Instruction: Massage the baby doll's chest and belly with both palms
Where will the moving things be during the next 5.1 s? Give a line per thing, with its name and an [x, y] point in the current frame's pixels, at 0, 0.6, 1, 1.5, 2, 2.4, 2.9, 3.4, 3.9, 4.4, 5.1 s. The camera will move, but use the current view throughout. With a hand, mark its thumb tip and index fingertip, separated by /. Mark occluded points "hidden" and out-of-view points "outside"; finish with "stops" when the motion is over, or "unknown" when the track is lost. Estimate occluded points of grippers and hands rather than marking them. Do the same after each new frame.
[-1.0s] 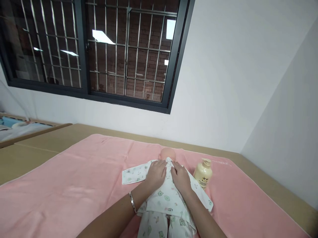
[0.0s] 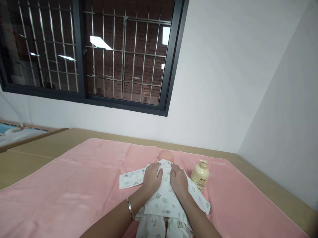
right hand: [174, 169]/[171, 163] [172, 168]/[171, 163] [169, 169]/[169, 164] [171, 169]/[168, 164] [171, 170]/[169, 164] [172, 171]/[169, 164] [171, 171]/[171, 164] [172, 170]/[170, 166] [171, 170]/[168, 165] [167, 169]/[167, 160] [166, 169]/[166, 162]

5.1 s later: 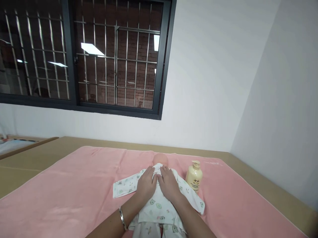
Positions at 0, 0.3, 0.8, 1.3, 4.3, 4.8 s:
left hand: [155, 174]/[155, 167] [159, 177]/[160, 166] [181, 157]/[187, 160] [172, 162]/[177, 167] [181, 194]/[177, 166] [156, 168]/[152, 161]
right hand: [161, 173]/[161, 165] [170, 163]/[167, 156] [192, 164]/[192, 160] [193, 166]/[194, 159] [185, 192]/[182, 164] [162, 170]/[162, 166]

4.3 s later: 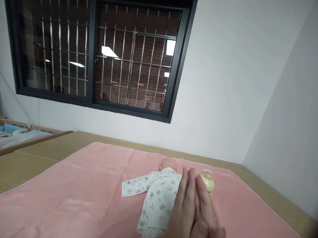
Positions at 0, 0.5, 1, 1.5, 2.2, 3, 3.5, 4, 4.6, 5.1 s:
baby doll in white printed pajamas: [164, 204] [168, 205] stops
left hand: [202, 205]/[193, 174] [165, 172]/[161, 165] [164, 172]/[163, 168] [165, 173]/[167, 172] [167, 177]/[167, 172] [167, 177]/[169, 172] [167, 177]/[166, 171] [165, 177]/[166, 174] [165, 177]/[165, 174] [165, 176]/[167, 172]
right hand: [205, 204]/[200, 172] [171, 176]/[171, 171] [171, 177]/[169, 171] [171, 179]/[170, 171] [173, 178]/[175, 174] [173, 178]/[173, 171] [174, 178]/[174, 173] [175, 178]/[173, 175] [175, 179]/[175, 176] [174, 179]/[172, 174]

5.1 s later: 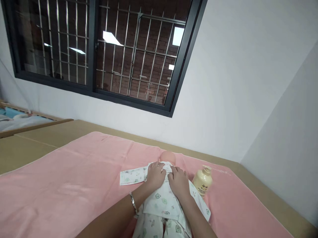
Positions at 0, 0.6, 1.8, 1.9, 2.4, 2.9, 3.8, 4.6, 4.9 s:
left hand: [162, 169]/[165, 165] [162, 171]/[164, 166] [163, 169]/[161, 164] [162, 169]/[160, 164] [164, 170]/[166, 167] [164, 169]/[164, 166] [163, 170]/[159, 161] [164, 170]/[161, 160] [163, 170]/[161, 166]
right hand: [172, 172]/[170, 168] [173, 173]/[171, 168] [172, 171]/[172, 165] [172, 172]/[172, 166] [172, 173]/[170, 168] [173, 172]/[171, 168] [175, 174]/[174, 168] [174, 172]/[172, 167] [175, 174]/[173, 176]

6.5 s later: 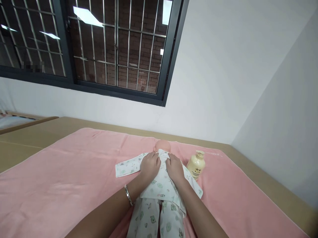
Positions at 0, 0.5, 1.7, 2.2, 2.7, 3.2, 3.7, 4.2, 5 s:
left hand: [158, 157]/[159, 155] [159, 158]/[159, 153] [158, 160]/[158, 162] [159, 160]/[159, 160] [159, 160]/[160, 158] [160, 159]/[158, 152] [160, 159]/[159, 152] [153, 157]/[152, 147] [152, 157]/[150, 147]
right hand: [169, 158]/[167, 155] [166, 159]/[168, 153] [165, 162]/[169, 159] [164, 162]/[168, 159] [165, 160]/[167, 160] [165, 159]/[167, 153] [166, 159]/[167, 152] [162, 161]/[160, 153] [161, 161]/[162, 151]

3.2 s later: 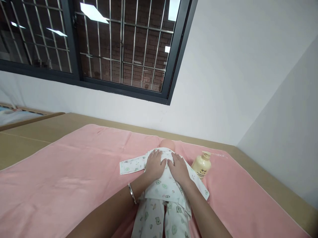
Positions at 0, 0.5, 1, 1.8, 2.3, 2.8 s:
baby doll in white printed pajamas: [164, 184] [165, 184] [164, 184] [164, 184] [167, 187] [170, 193]
left hand: [164, 158]/[163, 151] [164, 158]/[163, 151] [158, 156]/[157, 146] [157, 156]/[155, 146] [146, 148]/[145, 143] [143, 147]/[143, 144]
right hand: [170, 159]/[172, 152] [170, 159]/[171, 152] [167, 160]/[165, 152] [165, 161]/[166, 150] [163, 205]/[163, 188] [184, 209]/[173, 212]

